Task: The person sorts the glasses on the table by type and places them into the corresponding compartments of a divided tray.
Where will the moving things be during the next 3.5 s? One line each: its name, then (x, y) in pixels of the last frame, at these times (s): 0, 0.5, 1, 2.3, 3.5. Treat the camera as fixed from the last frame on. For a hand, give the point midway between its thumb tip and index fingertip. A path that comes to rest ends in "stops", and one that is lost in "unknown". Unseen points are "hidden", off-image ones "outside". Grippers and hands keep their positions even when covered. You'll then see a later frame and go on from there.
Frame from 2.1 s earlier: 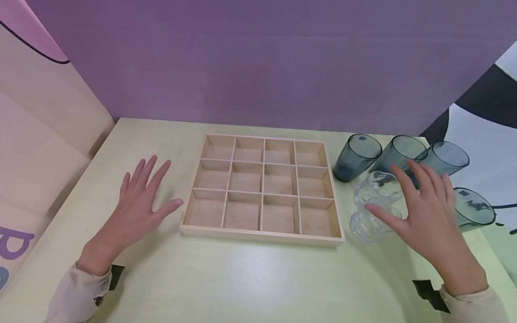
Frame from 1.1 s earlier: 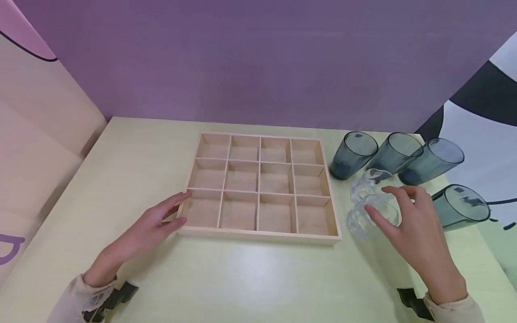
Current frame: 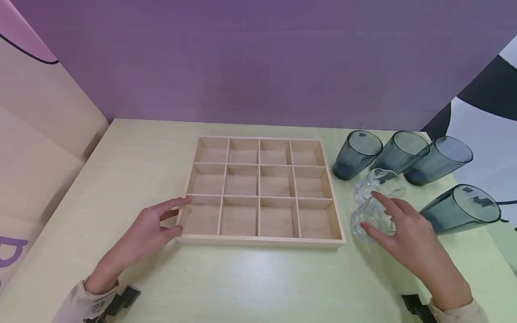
short clear faceted glass: (372, 220) (372, 223) (367, 217) (353, 192) (320, 152)
right hand: (372, 208) (369, 212) (367, 205) (353, 180) (321, 140)

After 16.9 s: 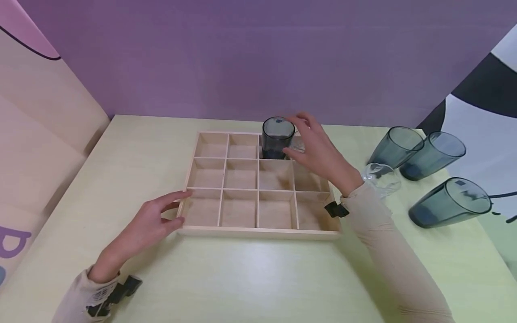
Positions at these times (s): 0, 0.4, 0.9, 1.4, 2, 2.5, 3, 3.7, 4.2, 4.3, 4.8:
short clear faceted glass: (381, 180) (381, 180) (381, 180) (381, 180) (370, 183) (369, 184) (370, 185) (367, 183) (365, 181) (364, 180) (358, 173)
right hand: (293, 135) (317, 139) (348, 148) (371, 156) (369, 167) (370, 176) (369, 177) (367, 177) (365, 174) (364, 174) (359, 165)

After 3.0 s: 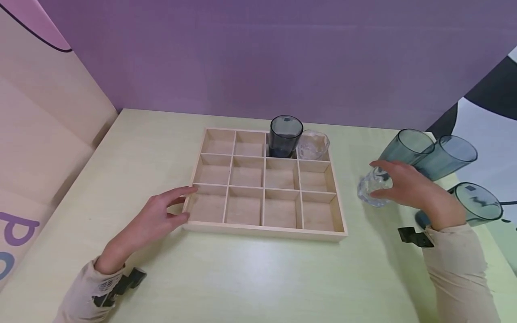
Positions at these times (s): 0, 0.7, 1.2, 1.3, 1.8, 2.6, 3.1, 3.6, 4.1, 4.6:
short clear faceted glass: (377, 187) (375, 185) (373, 183) (372, 182) (366, 175) (348, 167) (326, 170) (304, 170) (277, 169) (250, 166)
right hand: (377, 179) (374, 179) (372, 176) (371, 175) (367, 166) (348, 160) (326, 162) (306, 162) (276, 168) (253, 167)

